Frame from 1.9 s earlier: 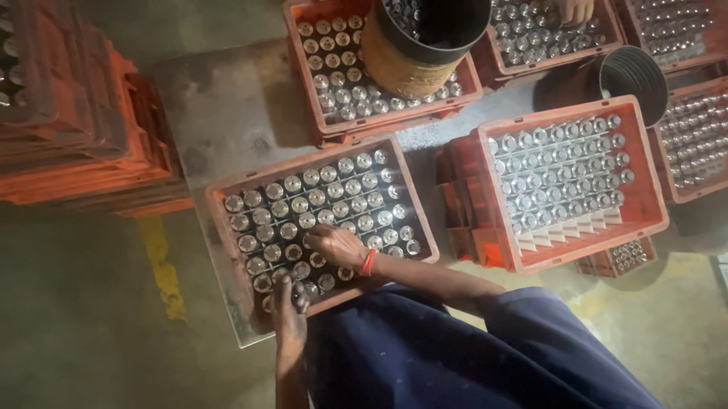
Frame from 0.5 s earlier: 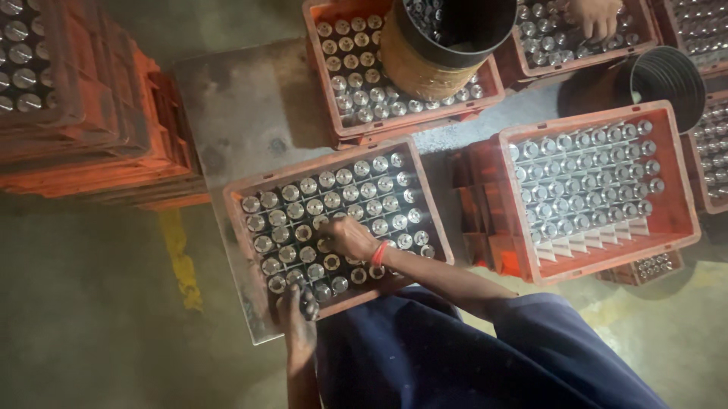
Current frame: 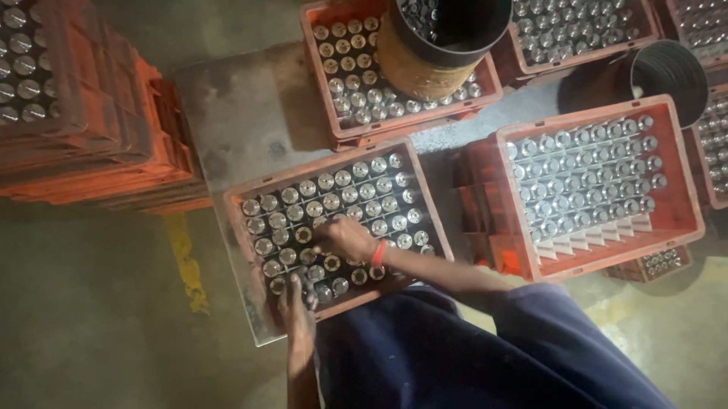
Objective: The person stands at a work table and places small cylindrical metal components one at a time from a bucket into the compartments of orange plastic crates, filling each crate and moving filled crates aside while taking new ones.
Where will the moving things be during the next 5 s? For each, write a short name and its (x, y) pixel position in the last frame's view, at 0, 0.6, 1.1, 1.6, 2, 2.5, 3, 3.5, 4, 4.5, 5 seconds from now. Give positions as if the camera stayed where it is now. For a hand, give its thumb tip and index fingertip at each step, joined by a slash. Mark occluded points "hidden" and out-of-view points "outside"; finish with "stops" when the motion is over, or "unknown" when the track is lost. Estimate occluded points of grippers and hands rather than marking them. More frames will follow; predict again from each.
handful of small metal components: (309, 297) (302, 297) (300, 299) (307, 295) (307, 287) (303, 293) (298, 257) (304, 287) (300, 313) (311, 293) (300, 293)
left hand: (295, 277)/(303, 270) (291, 284)/(283, 277) (295, 286)/(290, 274) (296, 278)/(301, 273) (296, 272)/(294, 261) (291, 279)/(293, 268) (289, 236)/(285, 227) (293, 280)/(290, 273) (285, 297)/(286, 292) (300, 280)/(302, 279) (294, 279)/(298, 276)
right hand: (314, 252)/(312, 242) (318, 230)/(315, 225) (325, 227)/(321, 221) (315, 226)/(319, 216) (308, 262)/(302, 257) (308, 207)/(306, 203) (292, 230)/(290, 228) (313, 201)/(309, 194) (304, 180)/(304, 174) (308, 259)/(302, 252) (349, 254)/(344, 246)

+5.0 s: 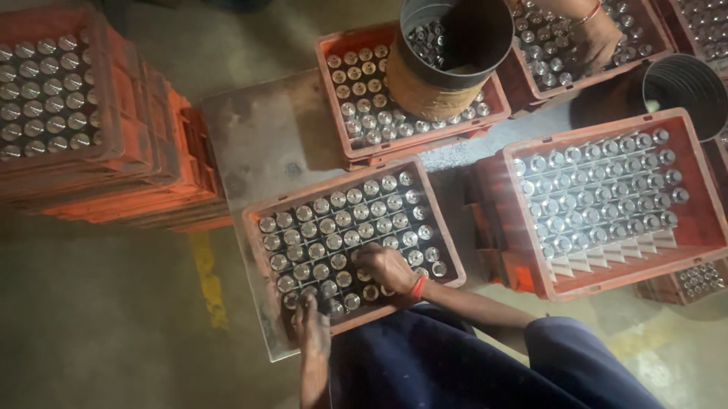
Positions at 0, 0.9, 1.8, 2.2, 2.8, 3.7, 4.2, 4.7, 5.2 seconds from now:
handful of small metal components: (314, 309) (330, 306) (298, 299) (258, 279) (259, 280) (293, 256) (355, 306) (345, 305) (350, 268)
handful of small dark metal components: hidden hidden hidden hidden (412, 50) (379, 204) (358, 301) hidden hidden
left hand: (309, 295)/(313, 293) (323, 294)/(326, 288) (302, 289)/(299, 283) (266, 267)/(250, 264) (260, 257)/(245, 261) (292, 242)/(287, 238) (349, 287)/(353, 278) (328, 292)/(339, 289) (350, 263)/(350, 250)
right hand: (362, 270)/(357, 263) (370, 269)/(360, 260) (356, 256)/(352, 246) (432, 60)/(434, 54) (398, 61)/(388, 57) (404, 139)/(402, 130) (353, 294)/(349, 286) (363, 231)/(362, 223) (361, 256)/(359, 251)

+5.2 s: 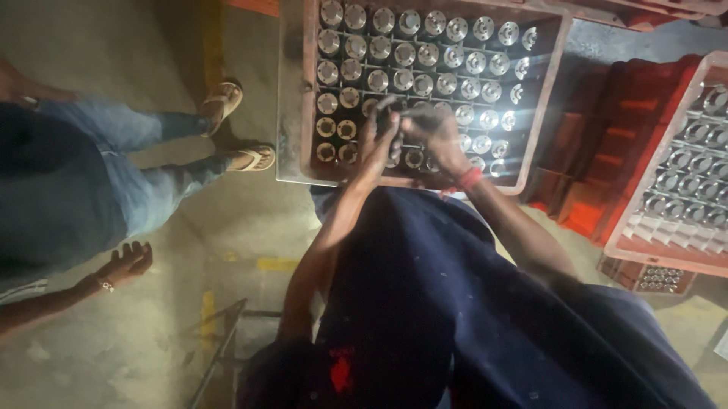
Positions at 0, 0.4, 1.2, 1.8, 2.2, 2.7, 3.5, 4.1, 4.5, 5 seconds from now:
handful of small metal components: (388, 123) (381, 128) (377, 111) (388, 144) (414, 142) (393, 135) (398, 126) (351, 127) (283, 144) (287, 148)
left hand: (392, 118)/(395, 103) (374, 108)/(384, 105) (379, 86)/(388, 83) (387, 121)/(395, 119) (421, 129)/(424, 122) (400, 114)/(407, 112) (402, 107)/(406, 90) (361, 117)/(356, 107) (289, 130)/(272, 127) (296, 140)/(278, 132)
right hand: (406, 115)/(404, 109) (425, 43)/(430, 40) (433, 9)/(434, 8) (442, 145)/(442, 136) (436, 133)/(436, 124) (439, 113)/(443, 105) (432, 95)/(437, 81) (463, 70)/(465, 67) (431, 116)/(430, 101) (448, 112)/(465, 120)

